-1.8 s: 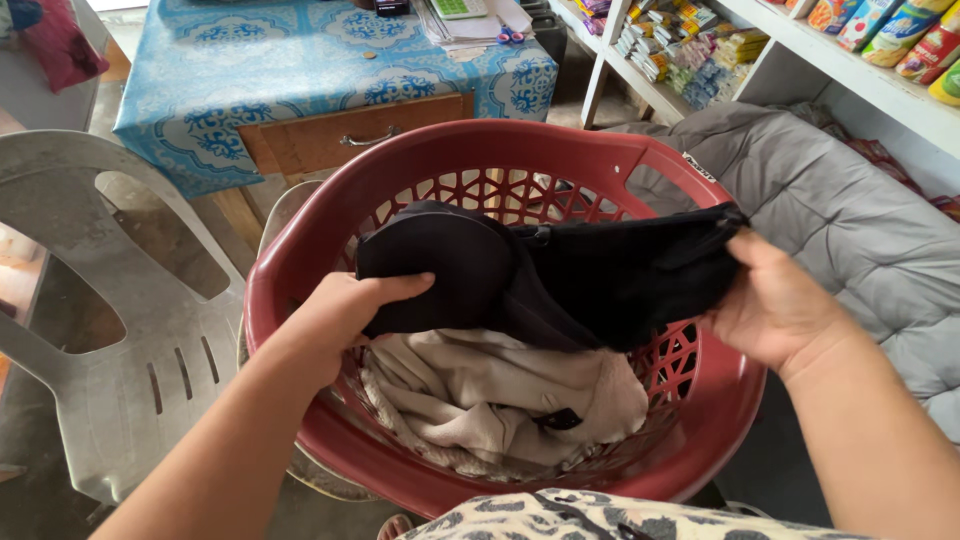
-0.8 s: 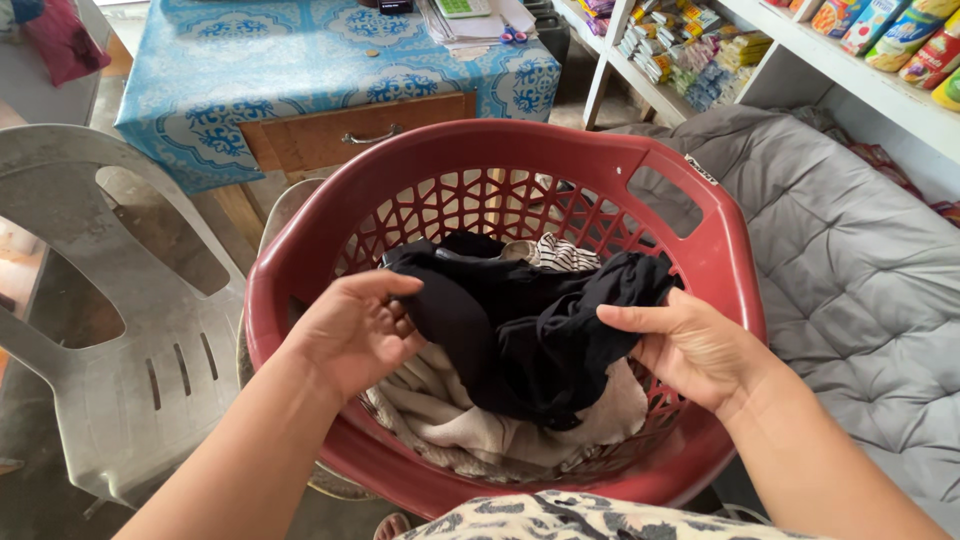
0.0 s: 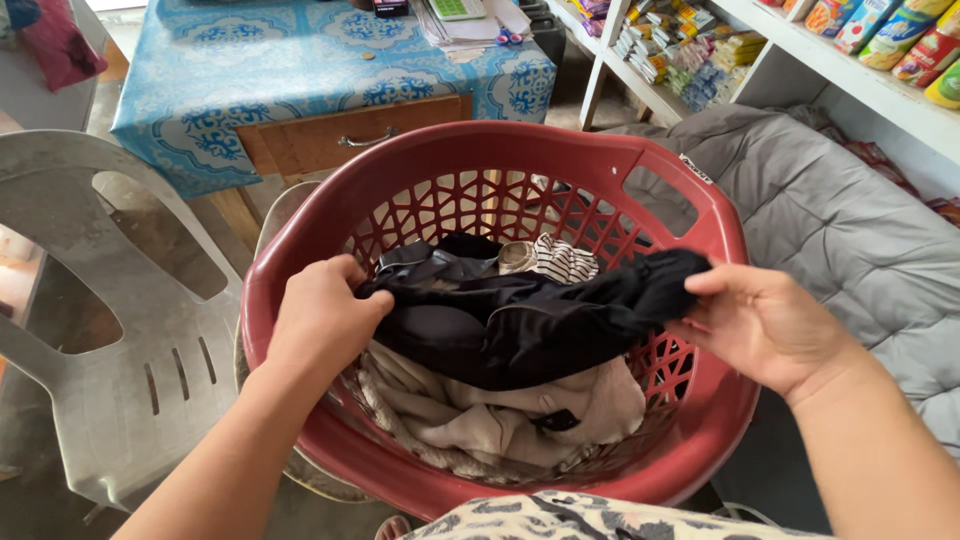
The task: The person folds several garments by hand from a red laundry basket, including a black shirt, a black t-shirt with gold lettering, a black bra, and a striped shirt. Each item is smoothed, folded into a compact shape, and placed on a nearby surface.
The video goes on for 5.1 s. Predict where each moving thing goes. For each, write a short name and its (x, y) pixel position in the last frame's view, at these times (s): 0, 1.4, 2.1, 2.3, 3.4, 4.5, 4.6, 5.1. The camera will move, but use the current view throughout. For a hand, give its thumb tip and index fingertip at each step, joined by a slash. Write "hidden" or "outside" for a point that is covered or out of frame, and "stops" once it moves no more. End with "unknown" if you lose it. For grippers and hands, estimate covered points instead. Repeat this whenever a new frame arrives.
black padded bra top: (518, 322) (522, 304) (500, 356) (501, 360) (523, 294) (508, 300) stops
left hand: (381, 297)/(363, 284) (349, 317)/(366, 252) (380, 335)/(407, 312) (375, 339)/(400, 303) (332, 267)/(329, 254) (352, 248)/(360, 250) (360, 260)/(366, 255) (325, 255)/(339, 241)
right hand: (703, 283)/(674, 269) (696, 299)/(686, 262) (579, 392)/(553, 365) (576, 411)/(562, 387) (724, 262)/(711, 250) (723, 216)/(716, 207) (710, 225)/(702, 220) (668, 315)/(686, 298)

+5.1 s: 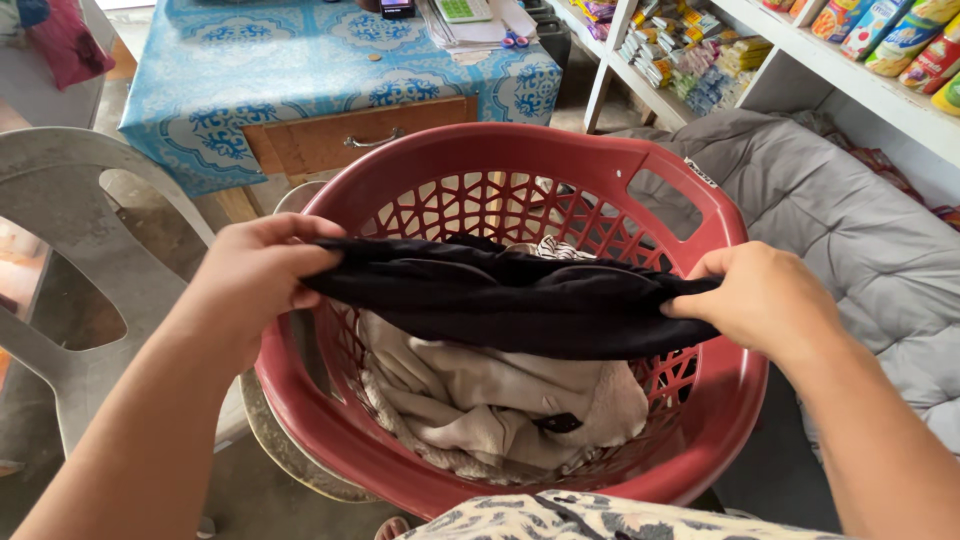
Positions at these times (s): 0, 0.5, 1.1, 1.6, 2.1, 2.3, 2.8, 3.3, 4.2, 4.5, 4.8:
black padded bra top: (510, 305) (547, 232) (522, 247) (539, 185) (522, 262) (504, 267) (469, 228) (464, 222) (484, 200) (514, 167) (567, 282)
left hand: (330, 254)/(343, 240) (264, 150)/(328, 152) (403, 212)/(402, 191) (319, 33)/(327, 55) (310, 173)/(330, 205) (289, 178)/(334, 189) (404, 160)/(373, 65) (413, 119)/(429, 16) (316, 129)/(272, 64) (269, 171)/(186, 117) (437, 69)/(423, 22)
right hand: (671, 319)/(688, 302) (828, 206)/(730, 193) (705, 225)/(673, 197) (755, 114)/(776, 73) (734, 193)/(720, 193) (708, 219)/(716, 186) (568, 343)/(572, 270) (549, 324)/(553, 307) (695, 209)/(682, 217) (933, 196)/(958, 163) (746, 86)/(721, 66)

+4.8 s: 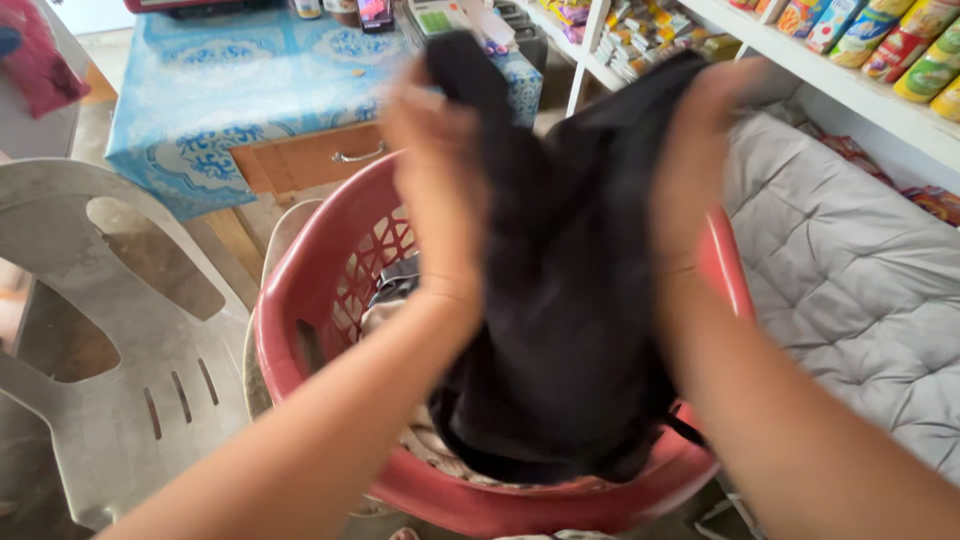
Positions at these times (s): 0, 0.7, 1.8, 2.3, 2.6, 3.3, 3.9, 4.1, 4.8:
black padded bra top: (562, 293) (544, 188) (518, 326) (530, 324) (522, 339) (462, 314) (470, 307) (469, 307) (491, 320)
left hand: (424, 94)/(407, 47) (320, 164)/(339, 133) (464, 391)/(490, 297) (485, 409)/(496, 326) (522, 334)/(489, 305) (412, 276)/(486, 275) (402, 290)/(472, 273) (408, 294)/(473, 272) (424, 306)/(479, 293)
right hand: (723, 97)/(698, 75) (763, 171)/(757, 167) (516, 359)/(518, 378) (520, 323)/(482, 349) (551, 270)/(518, 274) (529, 280)/(490, 287) (546, 255)/(506, 265) (541, 260)/(507, 266) (576, 235)/(546, 250)

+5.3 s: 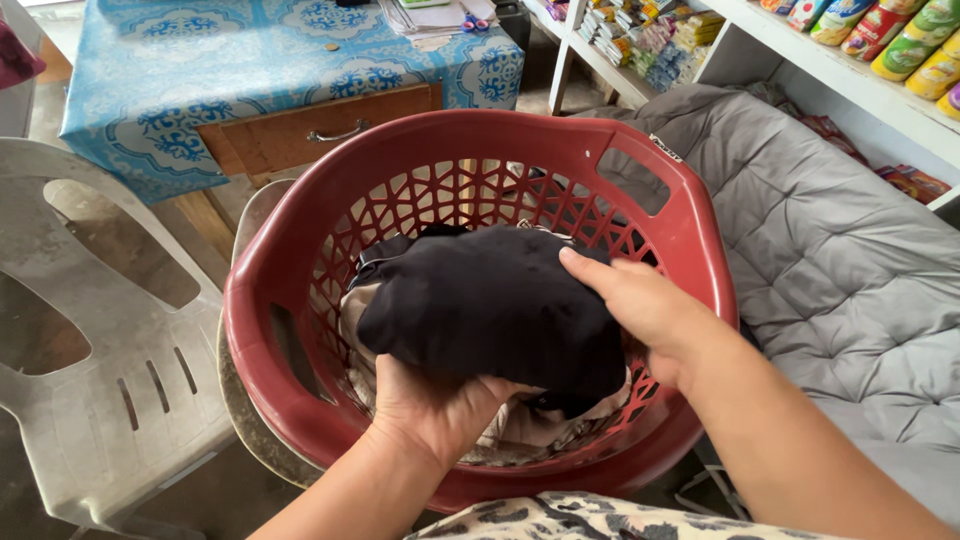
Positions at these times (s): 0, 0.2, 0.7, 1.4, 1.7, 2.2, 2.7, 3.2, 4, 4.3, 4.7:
black padded bra top: (495, 312) (512, 306) (535, 336) (519, 360) (520, 314) (543, 334) (723, 277) (827, 276) (850, 296) (850, 296) hidden
beige garment: (518, 430) (518, 430) (518, 430) (518, 430) (518, 430) (518, 430) (518, 430) (518, 430) (518, 430) (518, 430) (615, 326)
left hand: (415, 292)/(490, 270) (438, 279)/(505, 277) (468, 287)/(480, 297) (452, 288)/(441, 289) (448, 257)/(477, 303) (505, 315)/(519, 322) (689, 245)/(707, 262) (809, 213)/(737, 212) (800, 222)/(793, 218) (695, 249)/(683, 244) (567, 353)/(544, 300)
right hand: (572, 257)/(550, 283) (582, 245)/(539, 268) (599, 229)/(561, 257) (546, 309)/(542, 333) (579, 244)/(542, 269) (601, 269)/(589, 311) (843, 241)/(739, 250) (899, 287)/(843, 290) (817, 358)/(813, 376) (812, 343)/(801, 351) (732, 215)/(719, 213)

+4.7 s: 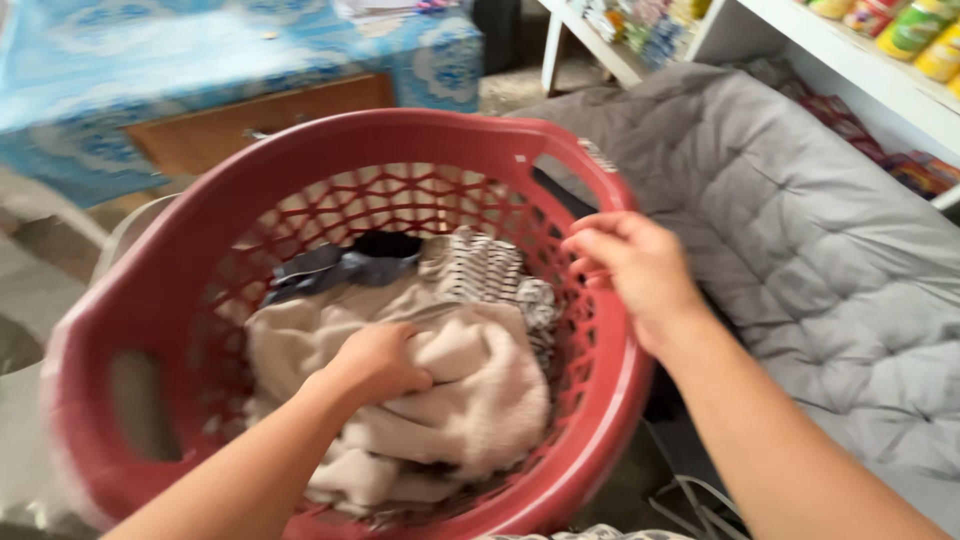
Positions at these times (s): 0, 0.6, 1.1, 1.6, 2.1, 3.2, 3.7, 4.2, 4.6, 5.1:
black-and-white striped shirt: (487, 273) (523, 262) (160, 310) (111, 272) (344, 355) (280, 348) (282, 296) (154, 351) (244, 303) (266, 301)
beige garment: (413, 390) (372, 403) (201, 472) (186, 492) outside stops
left hand: (430, 389)/(417, 327) (344, 414)/(368, 342) (177, 259)/(236, 289) (80, 241)/(168, 241) (248, 349)/(281, 374) (127, 281)/(173, 289) (70, 265)/(125, 247) outside/(21, 224) outside (40, 280)/(90, 276)
right hand: (588, 240)/(579, 235) (479, 279)/(503, 289) (104, 380)/(123, 382) (287, 405)/(309, 303) (420, 274)/(414, 262) (368, 276)/(358, 263) (476, 187)/(477, 175) (365, 245)/(375, 242) (460, 225)/(433, 234) (423, 233)/(429, 207)

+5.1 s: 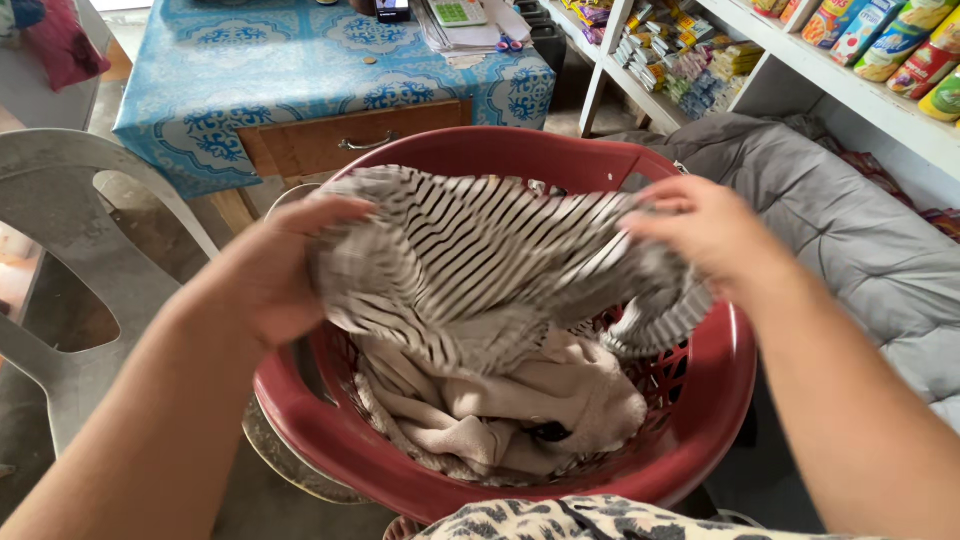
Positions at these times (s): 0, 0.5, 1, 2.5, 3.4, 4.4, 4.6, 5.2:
black-and-white striped shirt: (495, 262) (554, 322) (534, 225) (490, 337) (569, 346) (551, 339) (524, 318) (497, 326)
left hand: (375, 211)/(393, 216) (553, 265)/(574, 283) (502, 204)/(502, 190) (470, 281)/(484, 285) (583, 350)/(612, 346) (551, 315)/(568, 295) (500, 275)/(517, 269) (441, 295)/(419, 293)
right hand: (629, 223)/(625, 205) (488, 293)/(473, 286) (538, 209)/(516, 200) (500, 286)/(495, 281) (484, 291)/(478, 296) (491, 298)/(476, 302) (498, 281)/(480, 294) (586, 234)/(551, 186)

